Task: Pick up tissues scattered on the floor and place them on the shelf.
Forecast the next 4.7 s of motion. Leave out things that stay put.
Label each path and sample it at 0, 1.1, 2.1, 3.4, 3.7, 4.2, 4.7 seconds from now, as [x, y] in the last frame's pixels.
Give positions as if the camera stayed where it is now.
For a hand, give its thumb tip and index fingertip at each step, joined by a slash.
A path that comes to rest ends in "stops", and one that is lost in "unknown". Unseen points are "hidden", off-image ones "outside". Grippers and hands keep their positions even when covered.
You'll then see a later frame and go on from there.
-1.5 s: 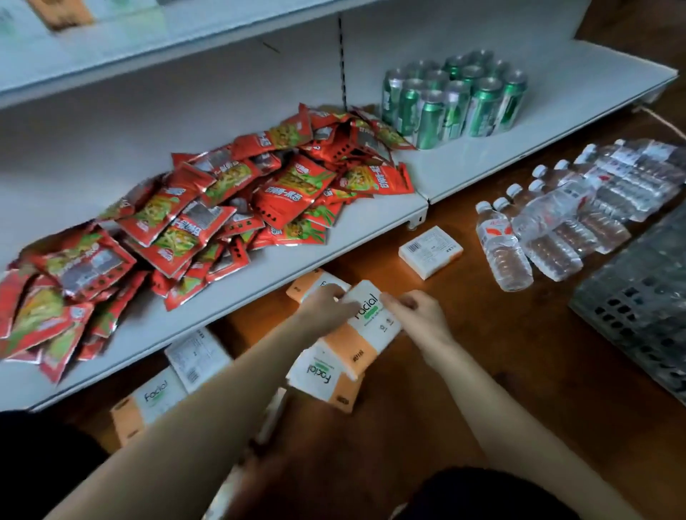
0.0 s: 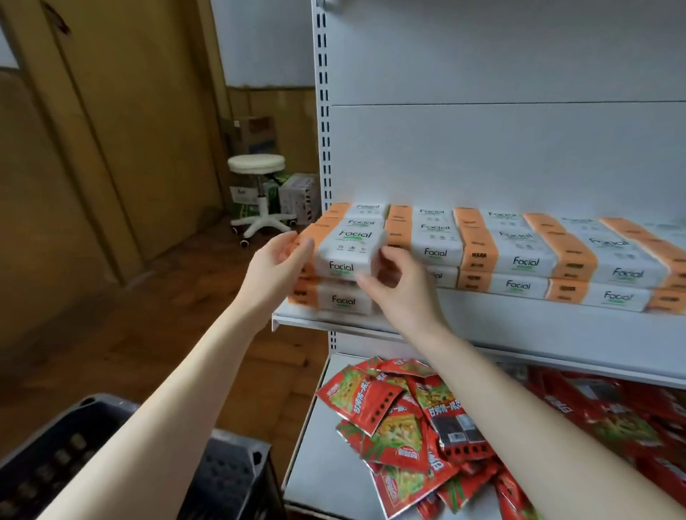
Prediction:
white and orange tissue pack: [338, 250] [315, 249] stops
white and orange tissue pack: outside outside outside outside outside outside [442, 304]
left hand: [318, 238]/[310, 235] [376, 308]/[380, 296] outside outside outside outside/[668, 389] [454, 328]/[421, 286]
right hand: [357, 270]/[367, 250] [410, 294]/[415, 282] outside outside outside outside [478, 286]/[474, 291]

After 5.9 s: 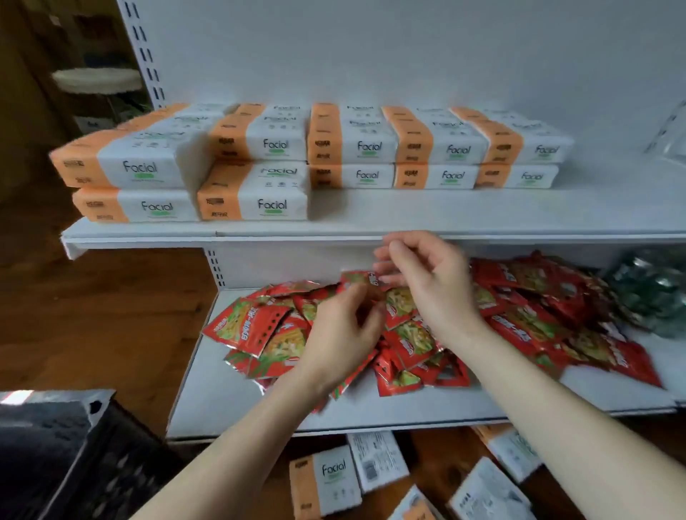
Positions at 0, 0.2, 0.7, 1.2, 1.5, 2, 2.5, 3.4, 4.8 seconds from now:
white and orange tissue pack: outside outside outside outside [462, 490] [400, 314] [267, 155] [261, 163] hidden
left hand: [382, 300]/[386, 301] [471, 373]/[479, 374] outside/[504, 502] outside/[539, 499] [485, 448]/[458, 403] [382, 319]/[332, 301] [229, 158]/[202, 113] [211, 206]/[201, 161] outside
right hand: [392, 245]/[381, 244] [499, 343]/[492, 343] outside outside/[549, 486] [480, 462]/[468, 422] [455, 313]/[445, 326] [326, 157]/[315, 169] [280, 191]/[294, 165] outside

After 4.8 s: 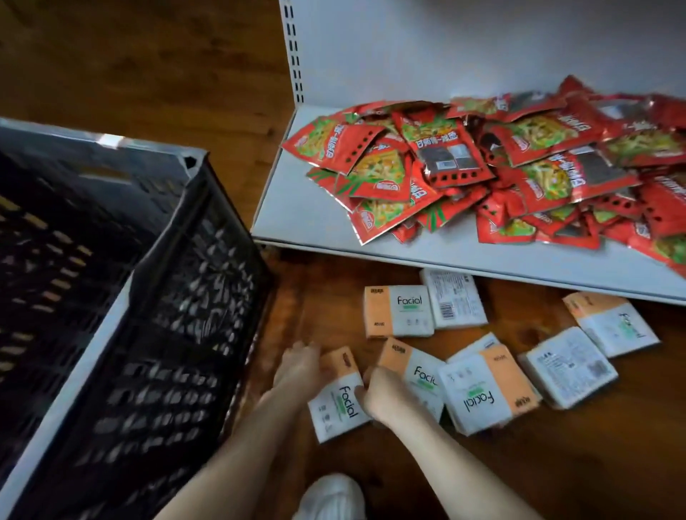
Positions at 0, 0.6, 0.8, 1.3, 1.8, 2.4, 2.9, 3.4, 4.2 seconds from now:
white and orange tissue pack: [338, 395] [375, 295] [423, 239] outside outside outside outside stops
white and orange tissue pack: [489, 388] [489, 388] [489, 388] [489, 388] [489, 388] [489, 388] [489, 388] [489, 388] [510, 380]
left hand: [331, 363]/[322, 348] [350, 258]/[337, 254] [384, 189]/[365, 194] outside outside outside outside [533, 181]/[531, 180] [533, 359]/[509, 318]
right hand: [354, 382]/[361, 386] [403, 280]/[411, 279] [461, 222]/[477, 211] outside outside outside outside [651, 141]/[638, 130] [555, 375]/[559, 371]

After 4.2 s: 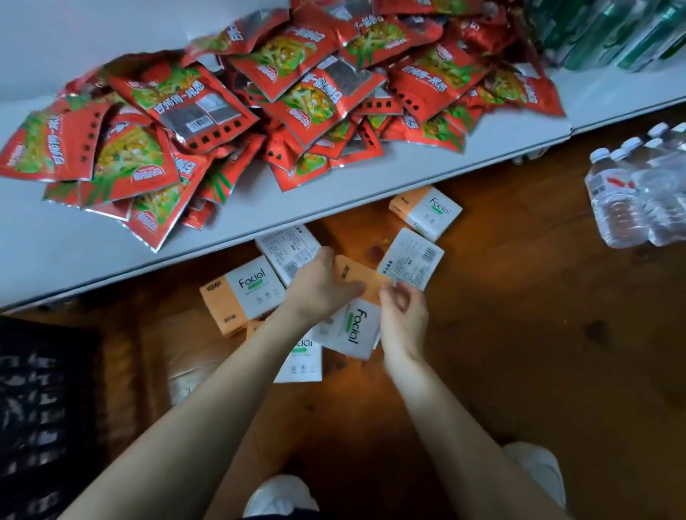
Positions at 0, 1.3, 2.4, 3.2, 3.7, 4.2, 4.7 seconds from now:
white and orange tissue pack: [426, 211] [426, 211] [426, 211] [426, 211] [426, 211] [427, 211] [456, 214]

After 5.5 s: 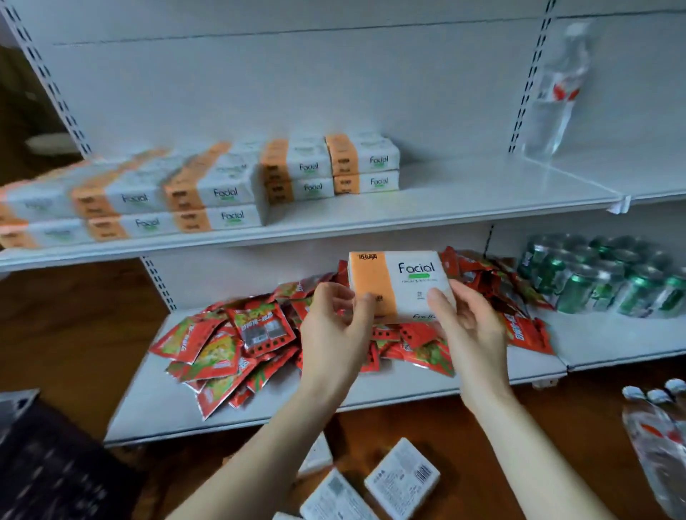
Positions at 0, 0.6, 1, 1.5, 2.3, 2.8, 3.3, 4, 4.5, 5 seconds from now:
white and orange tissue pack: [400, 286] [290, 198] [284, 186] [276, 191] stops
white and orange tissue pack: [402, 478] [402, 478] [402, 478] [402, 478] [399, 475] [410, 468] [415, 449] [368, 315] [316, 204] [297, 173]
left hand: [370, 288]/[359, 296] [272, 220]/[262, 207] [274, 222]/[275, 207] [285, 226]/[289, 216] [371, 481]/[363, 480] [375, 447]/[376, 468] [379, 435]/[380, 435] [333, 294]/[329, 274] [276, 225]/[271, 191] [262, 196]/[255, 180]
right hand: [431, 295]/[443, 276] [318, 206]/[332, 200] [311, 193]/[327, 190] [338, 189]/[345, 182] [425, 457]/[430, 450] [450, 444]/[445, 460] [456, 426]/[444, 432] [366, 341]/[388, 296] [323, 222]/[341, 179] [305, 168]/[323, 146]

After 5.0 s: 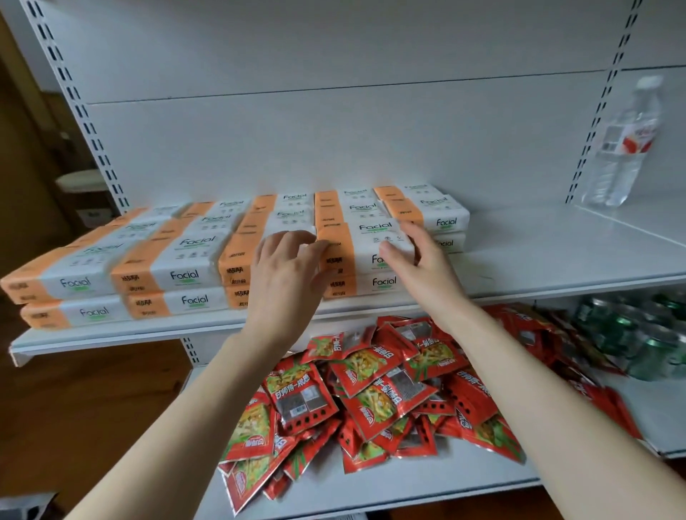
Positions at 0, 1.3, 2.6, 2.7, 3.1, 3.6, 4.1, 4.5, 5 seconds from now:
white and orange tissue pack: outside outside outside outside outside [453, 400] [478, 286] [456, 266] [452, 261]
left hand: [329, 273]/[319, 252] [416, 483]/[408, 459] outside outside [411, 508]/outside [382, 382]/[390, 398] [448, 299]/[436, 292] [438, 291]/[445, 292] [428, 288]/[422, 276]
right hand: [379, 242]/[393, 214] [427, 431]/[431, 417] outside outside [442, 497]/[428, 498] [496, 372]/[499, 374] [516, 264]/[520, 290] [493, 245]/[486, 268] [497, 239]/[483, 256]

